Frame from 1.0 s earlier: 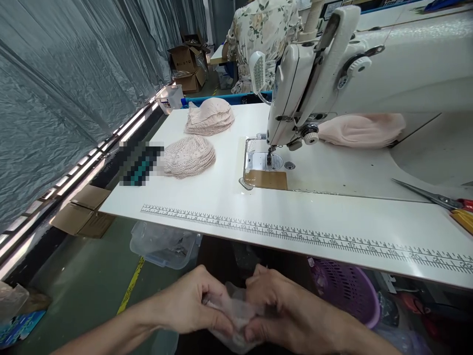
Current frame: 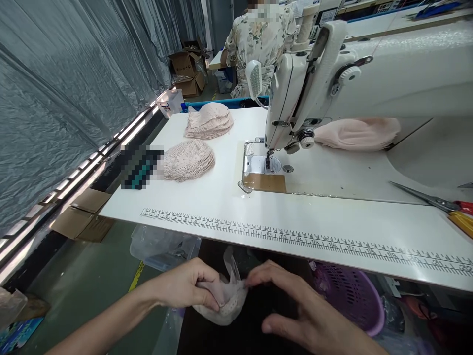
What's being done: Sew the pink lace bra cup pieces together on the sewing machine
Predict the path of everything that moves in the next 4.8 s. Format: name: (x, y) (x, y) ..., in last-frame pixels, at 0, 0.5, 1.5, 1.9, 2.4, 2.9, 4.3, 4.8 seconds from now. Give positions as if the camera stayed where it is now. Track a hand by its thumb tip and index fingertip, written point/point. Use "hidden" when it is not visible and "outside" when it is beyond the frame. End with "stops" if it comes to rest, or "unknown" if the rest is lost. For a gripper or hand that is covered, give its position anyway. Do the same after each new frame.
pink lace cup with mesh lining: (224, 298) (213, 305) (212, 310) (213, 304) (230, 317) (226, 313) (234, 303) (235, 292)
left hand: (222, 313)/(220, 311) (213, 313)/(199, 301) (207, 311)/(203, 306) (212, 299)/(206, 297) (209, 322)/(213, 313) (217, 319)/(221, 309) (234, 322)/(227, 302) (232, 308)/(228, 286)
right hand: (258, 322)/(249, 286) (236, 307)/(242, 304) (231, 345)/(234, 315) (237, 322)/(235, 299) (244, 319)/(238, 330) (240, 329)/(249, 328) (246, 323)/(250, 316) (243, 301)/(256, 304)

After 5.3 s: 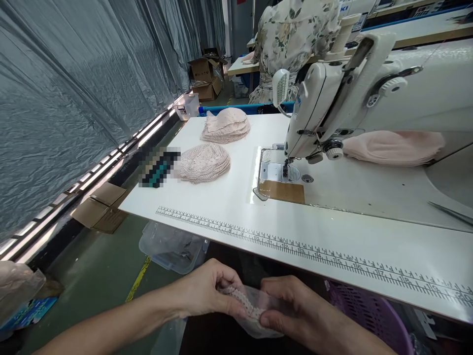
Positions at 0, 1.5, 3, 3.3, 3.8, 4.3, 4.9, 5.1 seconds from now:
pink lace cup with mesh lining: (250, 310) (257, 325) (255, 325) (255, 320) (257, 323) (250, 321) (252, 313) (251, 313)
left hand: (256, 324)/(247, 310) (250, 340)/(251, 327) (259, 341)/(255, 330) (259, 331)/(249, 320) (260, 335)/(249, 323) (256, 336)/(254, 322) (243, 320)/(249, 301) (246, 335)/(254, 307)
right hand: (263, 319)/(276, 326) (271, 339)/(274, 344) (265, 339)/(266, 338) (270, 349)/(268, 334) (267, 346)/(266, 337) (258, 334)/(270, 341) (263, 323)/(282, 336) (265, 326)/(286, 337)

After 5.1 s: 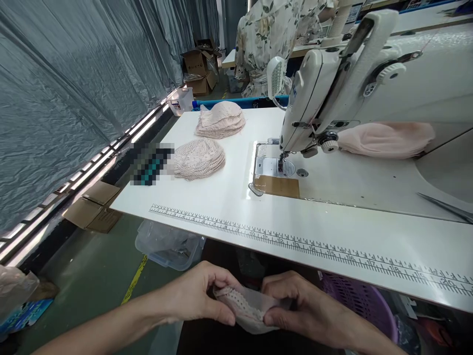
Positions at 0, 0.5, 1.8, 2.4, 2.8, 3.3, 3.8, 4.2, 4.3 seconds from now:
pink lace cup with mesh lining: (248, 308) (253, 318) (236, 306) (242, 302) (243, 311) (238, 310) (246, 306) (244, 311) (248, 309)
left hand: (242, 331)/(250, 302) (242, 322)/(249, 314) (227, 311)/(237, 265) (245, 307)/(240, 300) (239, 305)/(248, 312) (237, 309)/(242, 312) (235, 318)/(244, 311) (228, 313)/(239, 308) (226, 320)/(238, 307)
right hand: (261, 320)/(281, 329) (266, 328)/(282, 340) (243, 293)/(249, 306) (253, 290)/(260, 306) (249, 305)/(254, 310) (253, 295)/(263, 305) (258, 295)/(270, 304) (271, 290)/(279, 303) (275, 288)/(282, 300)

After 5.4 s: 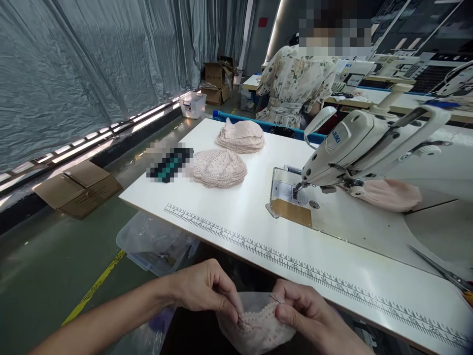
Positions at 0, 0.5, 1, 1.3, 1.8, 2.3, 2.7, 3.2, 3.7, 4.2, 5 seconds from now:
pink lace cup with mesh lining: (256, 322) (251, 247) (248, 126) (247, 136) (243, 132) stops
pink lace cup piece: (219, 167) (219, 167) (219, 167) (219, 167) (219, 167) (217, 167) (216, 166) (190, 148) (261, 185) (258, 202) (307, 241)
pink lace cup piece: hidden hidden hidden hidden hidden hidden (223, 176) (273, 162) outside (344, 248) (332, 265)
left hand: (244, 326)/(248, 322) (211, 263)/(213, 256) (232, 102)/(232, 108) (238, 124)/(236, 121) (232, 168)/(235, 170) (228, 158)/(231, 160) (229, 158)/(230, 157) (186, 117)/(192, 120) (278, 198)/(278, 195) (293, 229)/(304, 225) (337, 229)/(317, 230)
right hand: (274, 303)/(280, 319) (263, 234)/(263, 250) (265, 103)/(266, 104) (266, 121)/(269, 120) (247, 155)/(243, 161) (244, 171)/(237, 171) (241, 164)/(235, 171) (321, 166)/(311, 159) (438, 247)/(398, 242) (347, 231)/(337, 222) (349, 248)/(351, 247)

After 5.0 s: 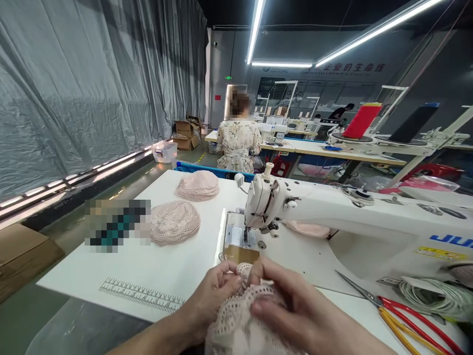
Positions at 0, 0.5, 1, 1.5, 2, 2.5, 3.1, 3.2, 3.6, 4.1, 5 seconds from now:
pink lace cup piece: (235, 296) outside outside outside outside outside outside outside outside outside outside
pink lace cup piece: (248, 320) outside outside outside outside outside outside outside outside outside outside
left hand: (250, 279)/(247, 280) outside outside outside outside outside outside outside outside outside outside
right hand: (253, 299)/(256, 296) outside outside outside outside outside outside outside outside outside outside

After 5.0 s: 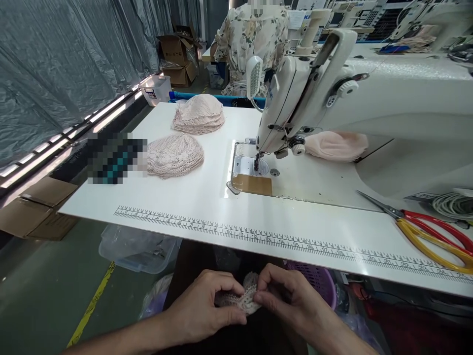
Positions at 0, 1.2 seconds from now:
left hand: (250, 320)/(249, 304) (241, 297)/(240, 308)
right hand: (254, 291)/(262, 299) (248, 309)/(249, 300)

